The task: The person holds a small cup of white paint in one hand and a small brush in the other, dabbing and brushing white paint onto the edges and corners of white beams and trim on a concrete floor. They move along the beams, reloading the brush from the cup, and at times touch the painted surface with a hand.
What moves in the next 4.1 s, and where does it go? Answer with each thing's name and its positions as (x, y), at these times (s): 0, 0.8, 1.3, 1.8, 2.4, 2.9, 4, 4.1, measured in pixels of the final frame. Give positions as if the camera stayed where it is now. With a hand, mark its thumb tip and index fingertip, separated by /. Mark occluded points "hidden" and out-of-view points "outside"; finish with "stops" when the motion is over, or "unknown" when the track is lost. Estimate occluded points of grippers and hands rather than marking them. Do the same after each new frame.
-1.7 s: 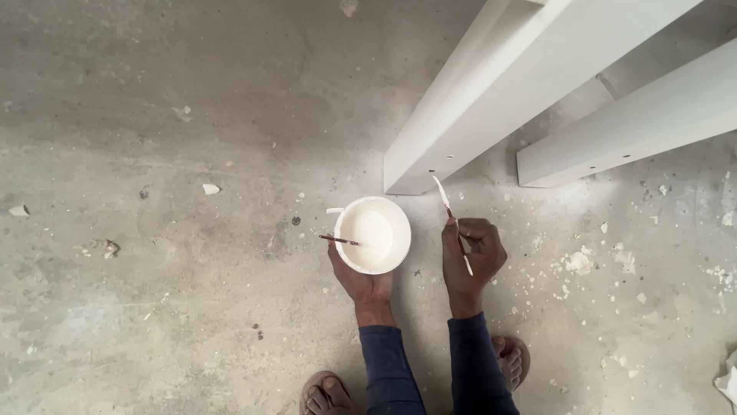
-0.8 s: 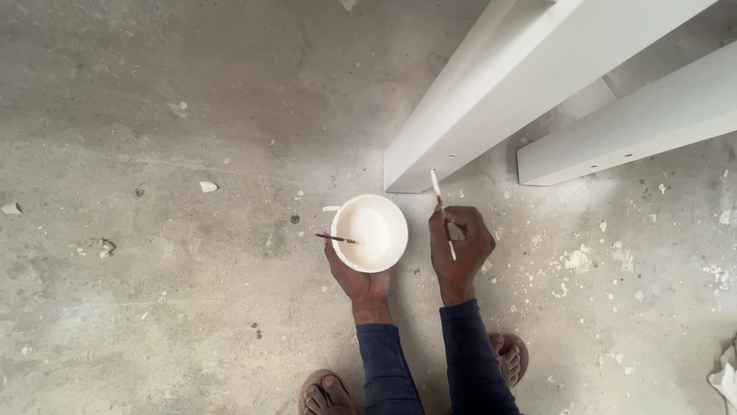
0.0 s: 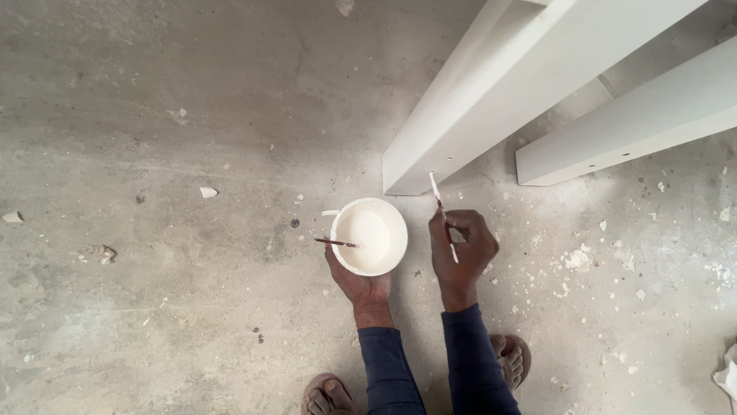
white paint cup with handle: (370, 236) (387, 237) (387, 236) (387, 236) (356, 248) (320, 257) (381, 249) (382, 250)
thin paintbrush with white-tipped handle: (443, 217) (422, 255) (434, 252) (460, 266) (440, 262) (413, 277) (461, 269) (460, 259)
left hand: (325, 243)/(347, 217) (340, 237)/(359, 213) (340, 237)/(360, 213) (340, 238)/(360, 214) (315, 263)/(330, 234) (321, 286)/(312, 261) (337, 254)/(354, 231) (338, 254)/(355, 231)
right hand: (439, 212)/(445, 219) (413, 253)/(423, 254) (426, 251)/(435, 255) (451, 262)/(462, 266) (438, 258)/(440, 250) (424, 265)/(416, 266) (451, 274)/(453, 268) (453, 269)/(456, 263)

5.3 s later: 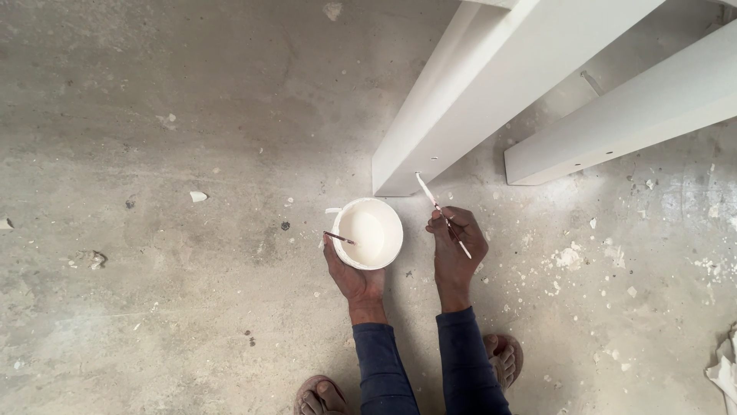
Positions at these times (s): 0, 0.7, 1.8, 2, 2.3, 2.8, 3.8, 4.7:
right hand: (436, 215)/(439, 211) (438, 217)/(445, 217) (434, 214)/(440, 215) (435, 212)/(443, 213) (439, 213)/(446, 214) (434, 213)/(439, 213) (455, 208)/(450, 215) (435, 211)/(440, 207)

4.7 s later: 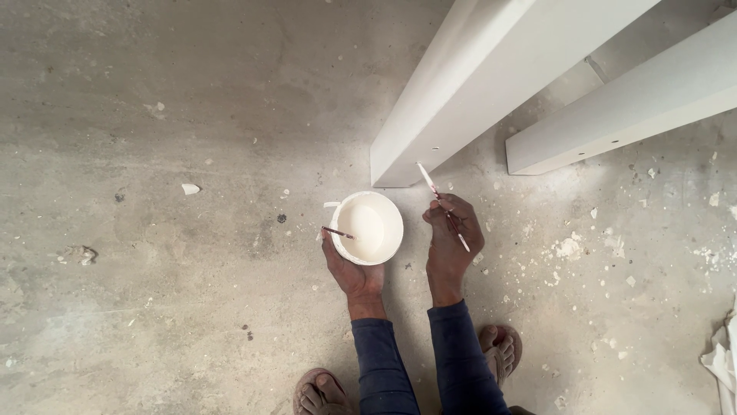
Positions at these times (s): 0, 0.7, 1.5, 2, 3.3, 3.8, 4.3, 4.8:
thin paintbrush with white-tipped handle: (443, 207) (440, 240) (404, 230) (406, 235) (410, 234) (414, 232) (421, 229) (420, 232)
right hand: (433, 208)/(438, 203) (430, 242)/(432, 237) (411, 239)/(412, 225) (430, 155)/(454, 130) (440, 179)/(469, 148) (444, 170)/(471, 143) (439, 174)/(468, 146) (440, 168)/(474, 138)

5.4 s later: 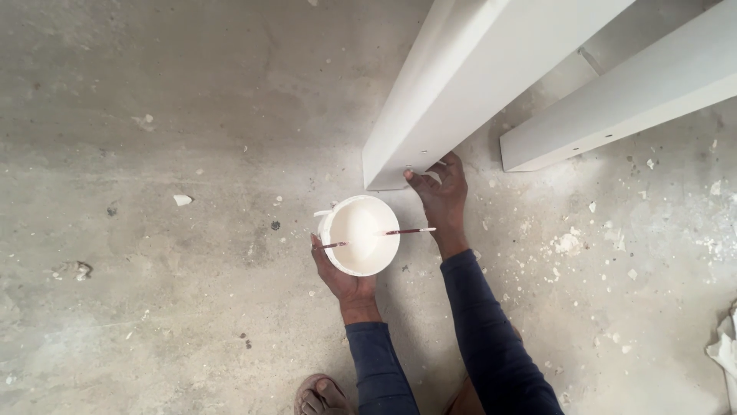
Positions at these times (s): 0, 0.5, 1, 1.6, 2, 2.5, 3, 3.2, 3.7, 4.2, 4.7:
white paint cup with handle: (360, 235) (360, 235) (363, 240) (340, 263) (409, 265) (537, 232) (534, 230) (536, 231) (541, 227) (527, 221) (524, 219)
thin paintbrush with white-tipped handle: (404, 232) (404, 231) (405, 235) (381, 251) (444, 259) (575, 249) (614, 231) (621, 235) (624, 223) (610, 214) (621, 220)
left hand: (312, 240)/(332, 216) (312, 240)/(332, 213) (314, 250)/(336, 220) (295, 278)/(314, 243) (375, 278)/(391, 244) (493, 210)/(512, 197) (497, 213)/(508, 200) (497, 214)/(507, 200) (504, 210)/(515, 195) (485, 213)/(500, 196) (482, 212)/(494, 197)
right hand: (405, 176)/(431, 151) (408, 166)/(434, 144) (447, 240)/(435, 225) (598, 389)/(562, 353) (632, 389)/(577, 363) (599, 280)/(607, 278) (630, 242)/(625, 234) (636, 244)/(632, 233) (634, 228)/(640, 221) (607, 220)/(620, 215) (627, 230)/(627, 222)

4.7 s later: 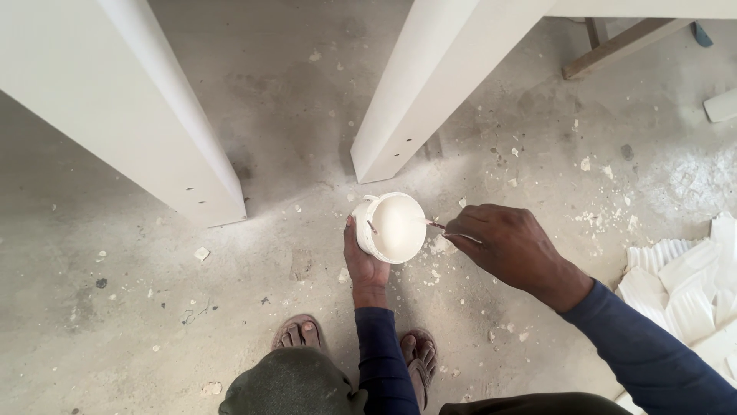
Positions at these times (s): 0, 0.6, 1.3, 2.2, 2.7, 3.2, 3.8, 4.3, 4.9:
white paint cup with handle: (390, 227) (389, 227) (393, 229) (383, 230) (375, 230) (365, 233) (366, 241) (367, 246) (365, 247)
thin paintbrush with white-tipped handle: (447, 231) (444, 234) (441, 233) (449, 248) (455, 233) (435, 240) (440, 253) (425, 254) (420, 259)
left hand: (348, 220)/(364, 204) (346, 219)/(366, 204) (350, 218)/(369, 203) (342, 222)/(359, 207) (332, 224)/(350, 207) (322, 226)/(342, 208) (326, 231)/(346, 214) (326, 233)/(344, 217) (324, 234)/(343, 219)
right hand: (450, 241)/(452, 233) (459, 252)/(458, 245) (446, 244)/(448, 236) (451, 258)/(455, 251) (457, 244)/(460, 236) (468, 232)/(441, 239) (440, 257)/(435, 252) (420, 261)/(416, 253) (416, 264)/(412, 258)

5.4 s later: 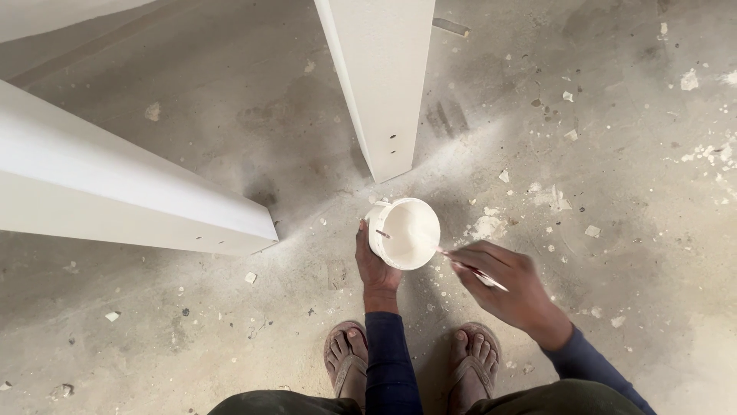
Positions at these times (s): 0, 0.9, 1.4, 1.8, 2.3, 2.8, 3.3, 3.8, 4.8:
white paint cup with handle: (404, 233) (400, 230) (398, 233) (390, 236) stops
thin paintbrush with white-tipped handle: (466, 266) (460, 236) (456, 238) (466, 218) (439, 191) (439, 188) (432, 188) stops
left hand: (361, 223)/(381, 208) (358, 221)/(377, 205) (356, 222)/(375, 207) (347, 227)/(367, 212) (347, 233)/(364, 220) stops
right hand: (459, 266)/(454, 255) (472, 232)/(465, 236) (472, 229)/(462, 240) (477, 219)/(469, 218) (440, 200)/(443, 193) (437, 197)/(440, 190) (431, 196)/(431, 188) stops

